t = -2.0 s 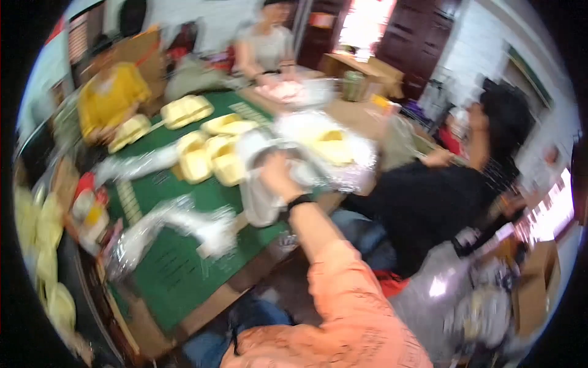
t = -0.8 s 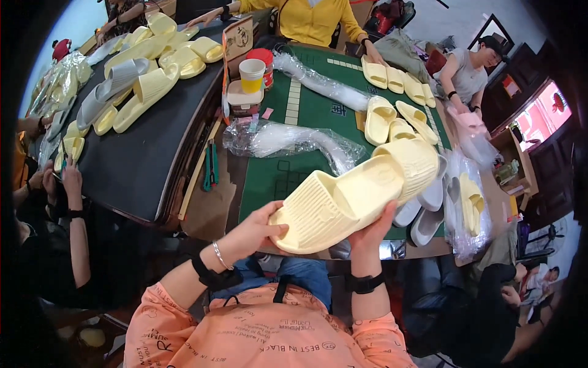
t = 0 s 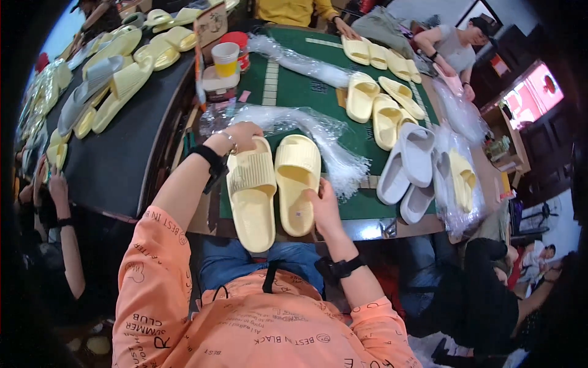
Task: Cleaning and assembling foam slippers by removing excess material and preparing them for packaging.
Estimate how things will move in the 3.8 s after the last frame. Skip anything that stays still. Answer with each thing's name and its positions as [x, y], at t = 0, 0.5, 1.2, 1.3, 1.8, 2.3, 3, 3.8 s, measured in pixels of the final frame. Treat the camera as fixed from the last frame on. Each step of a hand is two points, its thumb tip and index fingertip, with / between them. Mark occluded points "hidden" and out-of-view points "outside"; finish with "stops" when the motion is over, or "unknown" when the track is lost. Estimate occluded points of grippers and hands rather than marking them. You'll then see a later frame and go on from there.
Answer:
pale yellow foam slipper (left foot): [252, 193] [296, 199] [322, 219] [322, 219] [322, 219] [322, 219] [256, 189] [253, 189]
thin clear plastic tie: hidden hidden hidden hidden [493, 227] [326, 170] [258, 179] hidden
left hand: [254, 148]/[259, 140] [306, 151]/[316, 139] [333, 169]/[340, 162] [330, 169]/[336, 163] [332, 167]/[339, 161] [299, 159]/[308, 146] [272, 148]/[267, 153] [272, 145]/[272, 145]
right hand: [309, 190]/[314, 179] [354, 179]/[357, 178] [355, 168]/[356, 172] [364, 159]/[361, 165] [510, 237]/[494, 239] [323, 181]/[312, 185] [260, 175]/[254, 177] [337, 217]/[328, 207]

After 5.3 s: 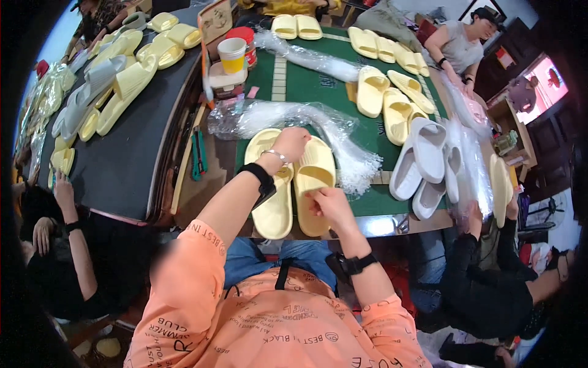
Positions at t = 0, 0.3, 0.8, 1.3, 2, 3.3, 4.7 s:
thin clear plastic tie: [306, 175] [303, 168] [299, 156] [295, 144] [282, 130] [291, 127] [296, 130]
left hand: [308, 138]/[309, 140] [299, 147]/[297, 148] [300, 142]/[297, 144] [290, 136]/[291, 136] [268, 116]/[273, 113] [285, 126]/[288, 127] [294, 130]/[296, 132]
right hand: [313, 193]/[309, 200] [295, 173]/[293, 172] [300, 165]/[299, 162] [304, 163]/[306, 169] [287, 133]/[287, 130] [297, 131]/[297, 134] [301, 128]/[299, 132]

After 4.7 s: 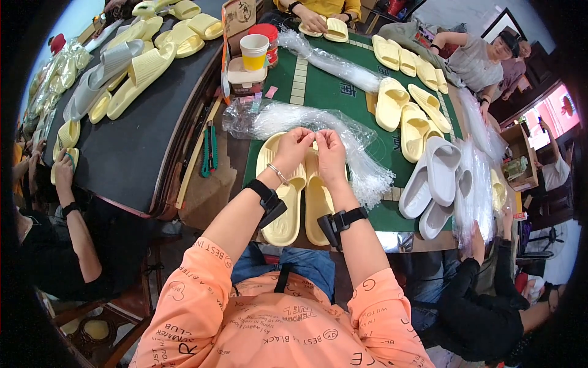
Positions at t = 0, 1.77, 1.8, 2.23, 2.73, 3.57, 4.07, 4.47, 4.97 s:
pale yellow foam slipper (left foot): [280, 191] [280, 191] [280, 191] [280, 191] [280, 191] [295, 176] [389, 121] [398, 105] [415, 118]
pale yellow foam slipper (right foot): [322, 195] [322, 195] [322, 195] [322, 195] [322, 195] [346, 173] [425, 146] [427, 127] [433, 145]
pale yellow foam slipper (left foot): [141, 79] [141, 79] [141, 79] [141, 79] [141, 79] [141, 77] [147, 74] [145, 81] [152, 77]
left hand: [312, 135]/[314, 137] [303, 135]/[306, 135] [304, 135]/[306, 136] [307, 136]/[311, 137] [303, 134]/[305, 135] [178, 58]/[182, 53] [152, 78]/[152, 73] [143, 83]/[142, 85] [139, 75]/[140, 74]
right hand: [319, 134]/[317, 137] [311, 138]/[307, 142] [310, 139]/[307, 142] [312, 137]/[307, 142] [317, 140]/[320, 139] [307, 192]/[317, 179] [394, 138]/[411, 125] [403, 115]/[411, 111] [414, 136]/[422, 129]

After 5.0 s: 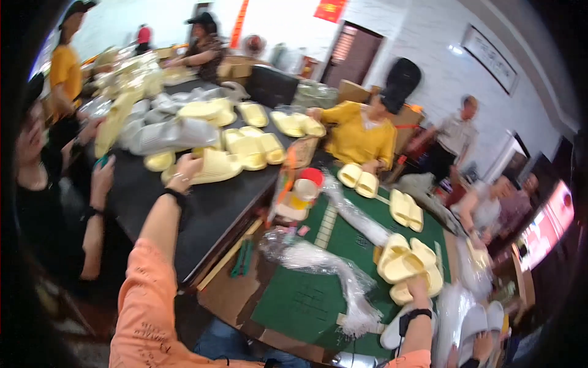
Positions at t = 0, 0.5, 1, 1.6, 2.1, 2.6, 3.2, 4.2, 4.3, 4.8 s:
pale yellow foam slipper (left foot): [204, 167] [204, 151] [280, 186] [340, 301] [296, 302] [282, 313] [295, 314] stops
pale yellow foam slipper (right foot): hidden hidden [317, 122] [381, 303] [346, 312] [322, 320] stops
thin clear plastic tie: hidden hidden hidden hidden hidden hidden [358, 321] [396, 327] [402, 336] [413, 352]
left hand: [196, 160]/[195, 158] [194, 143]/[199, 141] [252, 164]/[264, 147] [315, 315]/[322, 298] [288, 290]/[291, 284] [282, 294]/[280, 293] [337, 334]/[344, 320] [342, 325]/[353, 311] stops
right hand: [403, 279]/[411, 273] [381, 279]/[390, 267] [328, 285]/[355, 252] [362, 322]/[368, 304] [351, 316]/[351, 305] [326, 324]/[344, 313] [361, 322]/[362, 322] [412, 331]/[407, 340] [427, 342]/[420, 350] outside

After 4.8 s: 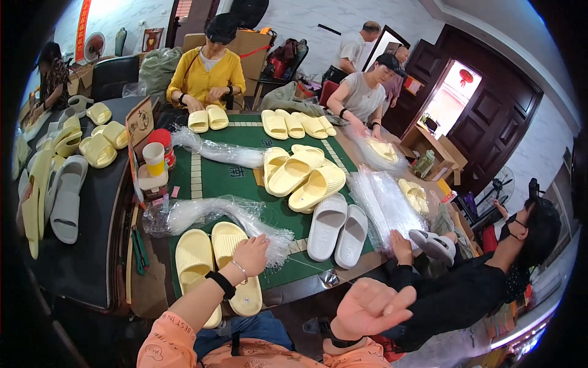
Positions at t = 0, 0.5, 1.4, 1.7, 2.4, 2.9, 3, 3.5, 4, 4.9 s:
thin clear plastic tie: [317, 269] [260, 255] [206, 265] [200, 255] [187, 230] [211, 250] [223, 251] [227, 249] [226, 248] [199, 219]
left hand: [265, 260]/[268, 242] [247, 245]/[255, 254] [204, 233]/[202, 237] [192, 242]/[189, 243] [187, 206]/[186, 216] [204, 224]/[206, 226] [216, 225]/[215, 227] [224, 233]/[223, 235] [226, 234]/[227, 235] [192, 217]/[195, 220]
right hand: [412, 313]/[389, 308] [268, 255]/[268, 254] [205, 270]/[202, 271] [190, 258]/[185, 256] [224, 277]/[214, 262] [222, 276]/[215, 276] [233, 277]/[230, 284] [228, 262]/[224, 260] [228, 251]/[227, 255] [204, 219]/[204, 221]

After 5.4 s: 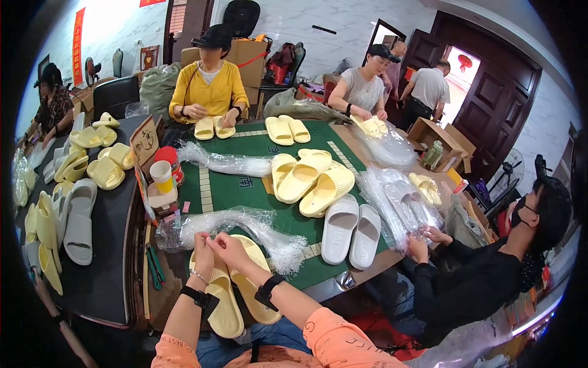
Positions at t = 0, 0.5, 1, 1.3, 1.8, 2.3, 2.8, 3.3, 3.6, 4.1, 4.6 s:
thin clear plastic tie: [208, 237] [215, 236] [214, 237] [219, 232] [217, 235] [218, 234] [216, 234] [210, 239] [217, 238] [222, 238] [215, 239]
left hand: [208, 239]/[208, 237] [211, 238]/[211, 237] [213, 243]/[213, 241] [210, 235]/[215, 234] [211, 236]/[217, 236] [211, 235]/[217, 235] [211, 236]/[216, 235] [207, 240]/[211, 240] [213, 237]/[216, 239] [219, 241]/[223, 241] [210, 240]/[214, 240]
right hand: [210, 240]/[216, 245] [217, 237]/[220, 243] [218, 236]/[221, 239] [227, 233]/[228, 233] [222, 237]/[224, 239] [222, 238]/[224, 239] [221, 238]/[222, 240] [214, 239]/[216, 241] [219, 239]/[219, 241] [224, 239]/[222, 242] [216, 239]/[217, 243]

